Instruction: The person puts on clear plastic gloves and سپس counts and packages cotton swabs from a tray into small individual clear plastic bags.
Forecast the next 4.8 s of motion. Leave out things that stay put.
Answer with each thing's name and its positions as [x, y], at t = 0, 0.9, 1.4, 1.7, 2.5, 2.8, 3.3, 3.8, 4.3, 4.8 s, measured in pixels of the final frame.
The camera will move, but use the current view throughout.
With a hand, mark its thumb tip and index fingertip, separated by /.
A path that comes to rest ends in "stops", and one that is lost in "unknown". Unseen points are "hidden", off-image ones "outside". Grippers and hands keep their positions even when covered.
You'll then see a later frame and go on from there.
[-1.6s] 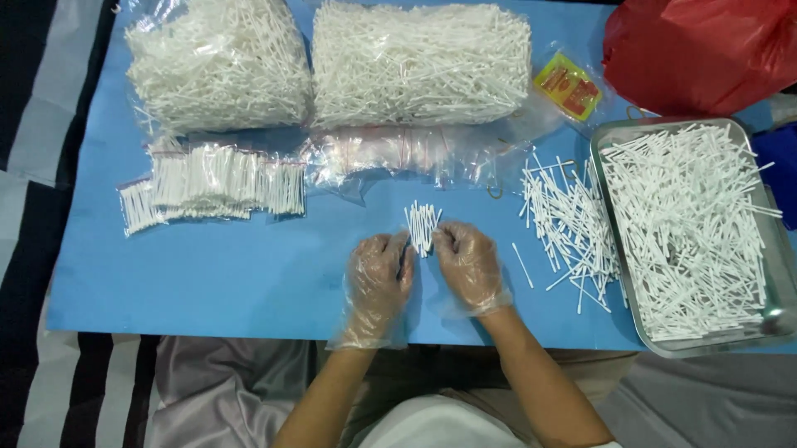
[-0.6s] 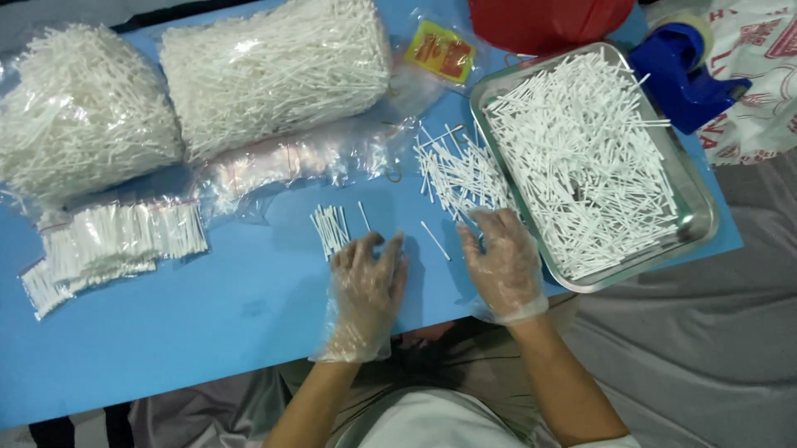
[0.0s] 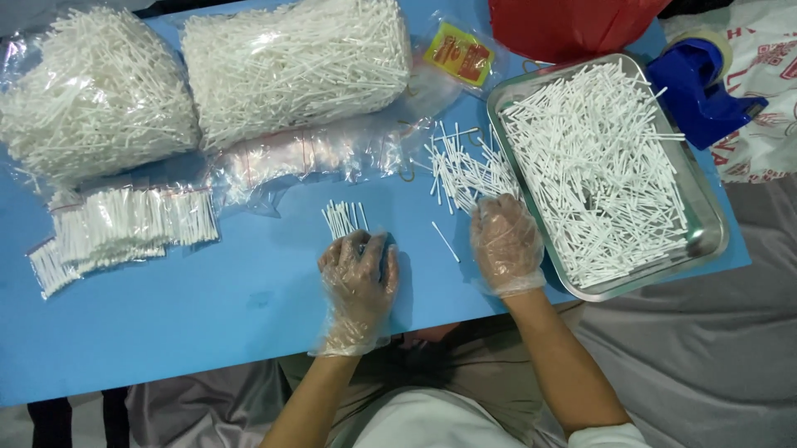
pair of white cotton swabs: hidden [457, 229] [453, 235] [438, 231] [411, 231] [412, 235] [411, 238] [406, 240] [401, 243] [393, 245]
left hand: [396, 246]/[387, 236] [450, 254]/[454, 258] [449, 252]/[457, 259] [447, 247]/[453, 251] [421, 246]/[428, 249] [419, 253]/[425, 256] [415, 257]/[422, 257] [410, 263]/[417, 261] [405, 267]/[412, 266] [398, 269]/[406, 267]
right hand: [478, 208]/[486, 212] [467, 222]/[460, 206] [462, 223]/[456, 214] [439, 268]/[445, 207] [468, 271]/[488, 254] [472, 257]/[480, 251] [478, 248]/[474, 233] [487, 249]/[470, 233] [483, 270]/[484, 263] [441, 253]/[456, 248]

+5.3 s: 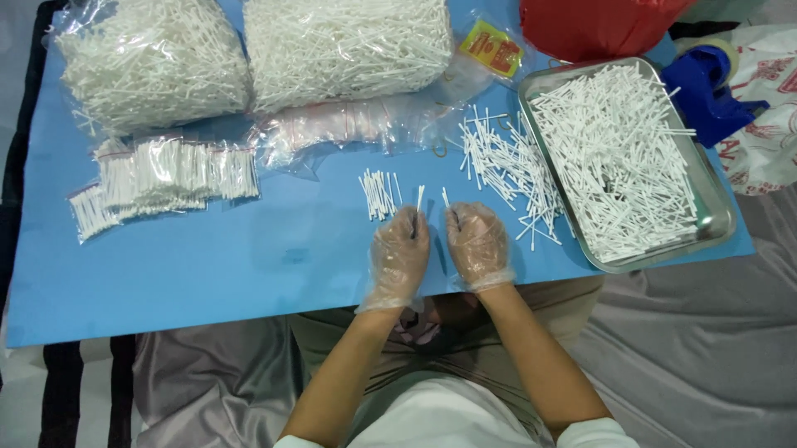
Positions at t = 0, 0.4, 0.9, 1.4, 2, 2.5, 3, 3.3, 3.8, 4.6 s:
white cotton swab: [446, 199] [422, 193] hidden hidden hidden hidden hidden hidden hidden hidden
left hand: [420, 217]/[418, 225] [420, 223]/[402, 210] [407, 224]/[366, 194] [406, 224]/[373, 197] [413, 233]/[371, 187] [411, 237]/[376, 184] [384, 123]/[368, 92] [372, 125]/[360, 100] [381, 124]/[345, 78] [404, 149]/[378, 85]
right hand: [449, 214]/[453, 217] [426, 204]/[426, 206] [459, 162]/[465, 154] [480, 146]/[485, 148] [424, 192]/[429, 199] [416, 188]/[419, 182] [425, 117]/[424, 107] [420, 101]/[422, 104] [375, 126]/[375, 126] [393, 135]/[387, 133]

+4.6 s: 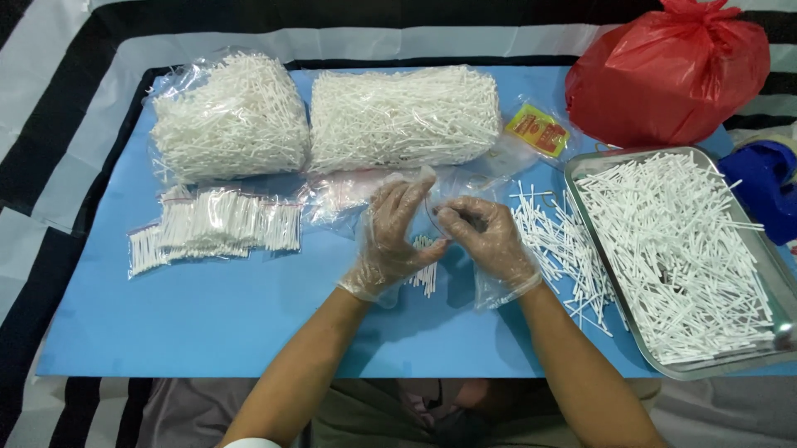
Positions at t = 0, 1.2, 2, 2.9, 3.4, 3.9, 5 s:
bunch of white cotton swabs: [423, 271] [423, 271] [423, 271] [429, 246] [432, 245] [465, 208] [431, 209]
small clear zip bag: [427, 212] [416, 206] [425, 214] [409, 206] [413, 205] [417, 209] [429, 211]
left hand: [452, 232]/[433, 175] [445, 206]/[411, 172] [451, 237]/[431, 186] [427, 208]/[411, 177] [428, 211]/[414, 180] [427, 217]/[419, 184] [449, 221]/[433, 189]
right hand: [442, 217]/[435, 213] [375, 268]/[380, 273] [419, 236]/[431, 208] [445, 259]/[450, 260] [449, 246]/[451, 249] [476, 221]/[483, 238] [443, 199]/[441, 196]

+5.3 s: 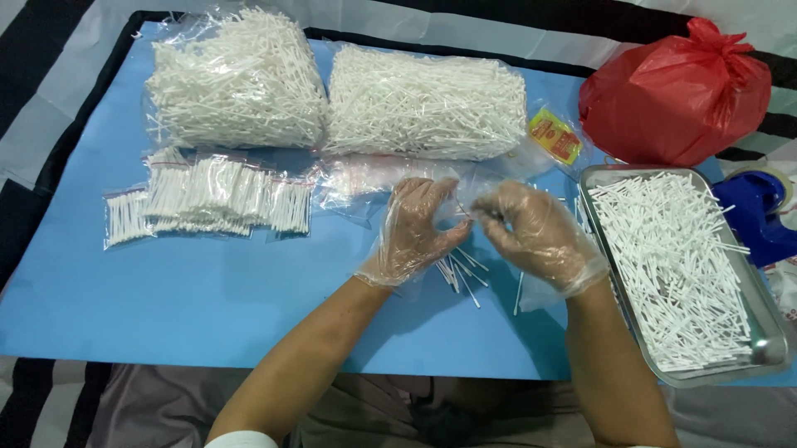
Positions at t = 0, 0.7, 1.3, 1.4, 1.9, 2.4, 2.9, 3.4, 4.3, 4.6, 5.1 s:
bunch of white cotton swabs: [453, 214] [450, 211] hidden hidden hidden hidden [506, 214] [474, 211] [447, 209] [446, 209] [439, 257]
small clear zip bag: [452, 210] [451, 207] [443, 205] [445, 203] [445, 204] [440, 201] [456, 210] [468, 209] [449, 204] [448, 202] [433, 198]
left hand: [476, 217]/[457, 185] [479, 219]/[458, 174] [466, 211]/[446, 169] [468, 212]/[447, 170] [464, 214]/[444, 169] [464, 206]/[439, 166] [471, 228]/[463, 177] [470, 233]/[473, 181] [470, 215]/[447, 169] [470, 215]/[448, 169] [451, 208]/[432, 167]
right hand: [490, 212]/[475, 204] [457, 219]/[468, 196] [455, 274]/[487, 259] [443, 285]/[481, 262] [467, 273]/[463, 280] [481, 260]/[481, 264] [523, 223]/[524, 244] [489, 210]/[494, 229] [470, 184]/[473, 177] [473, 186]/[474, 193] [448, 271]/[463, 271]

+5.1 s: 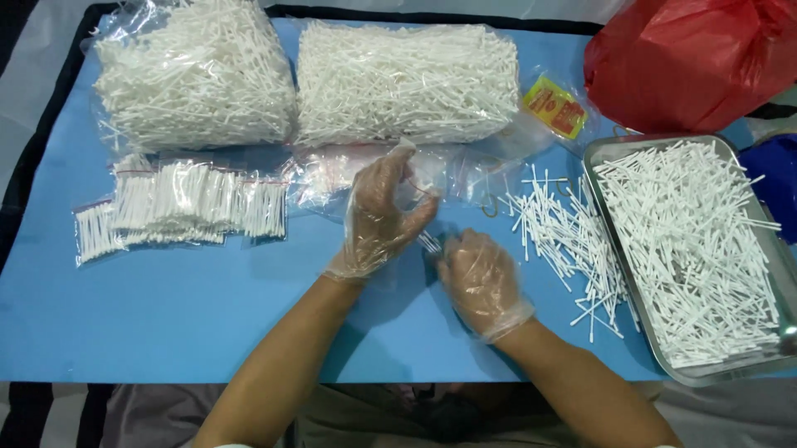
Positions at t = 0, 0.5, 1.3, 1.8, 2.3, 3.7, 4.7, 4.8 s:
bunch of white cotton swabs: [431, 244] [450, 226] [455, 218] [460, 230] [441, 214] [441, 217] [456, 225] [453, 225]
small clear zip bag: [417, 183] [415, 190] [449, 216] [456, 225] [440, 210] [441, 213] [454, 224] [451, 223]
left hand: [438, 193]/[413, 148] [436, 196]/[415, 149] [461, 235]/[461, 187] [480, 238]/[464, 196] [462, 219]/[446, 175] [453, 223]/[450, 180] [473, 241]/[461, 198] [471, 235]/[457, 195]
right hand: [440, 259]/[456, 258] [465, 228]/[466, 230] [475, 216]/[469, 211] [519, 188]/[489, 185] [522, 200]/[519, 188] [502, 229]/[494, 231] [477, 218]/[476, 212] [494, 209]/[489, 204]

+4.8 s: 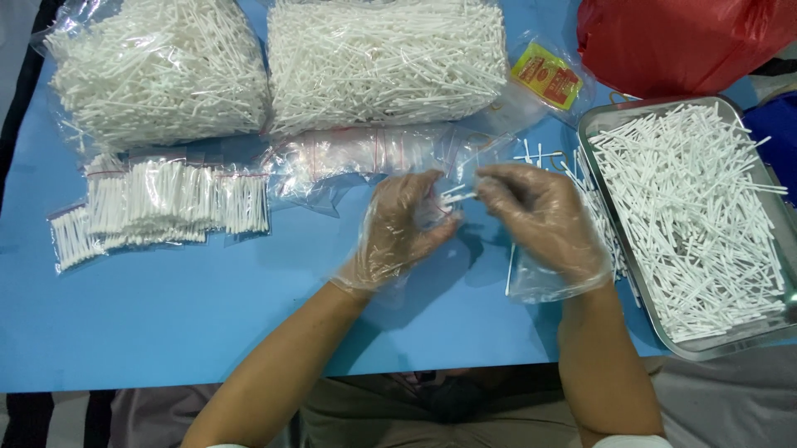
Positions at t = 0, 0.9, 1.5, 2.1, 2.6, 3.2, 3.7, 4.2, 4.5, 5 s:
bunch of white cotton swabs: [440, 205] [428, 202] [424, 197] [427, 206] [447, 200] [463, 210] [435, 184] [420, 183] stops
small clear zip bag: [437, 204] [425, 199] [421, 193] [427, 198] [447, 204] [463, 210] [435, 187] [420, 186] stops
white cotton swab: [509, 269] [486, 213] [440, 194] hidden hidden hidden hidden hidden hidden hidden
left hand: [459, 215]/[441, 173] [449, 210]/[429, 168] [449, 206]/[423, 162] [450, 215]/[438, 157] [442, 206]/[445, 185] [462, 234]/[454, 200] [423, 184]/[422, 185] [429, 191]/[422, 171] [424, 179]/[420, 177] [434, 188]/[428, 185]
right hand: [480, 186]/[475, 181] [507, 224]/[512, 226] [462, 172]/[448, 160] [466, 195]/[439, 171] [463, 184]/[462, 181] [473, 158]/[463, 153] [437, 192]/[437, 187] [427, 192]/[429, 190] [426, 200]/[431, 191] [424, 206]/[429, 201]

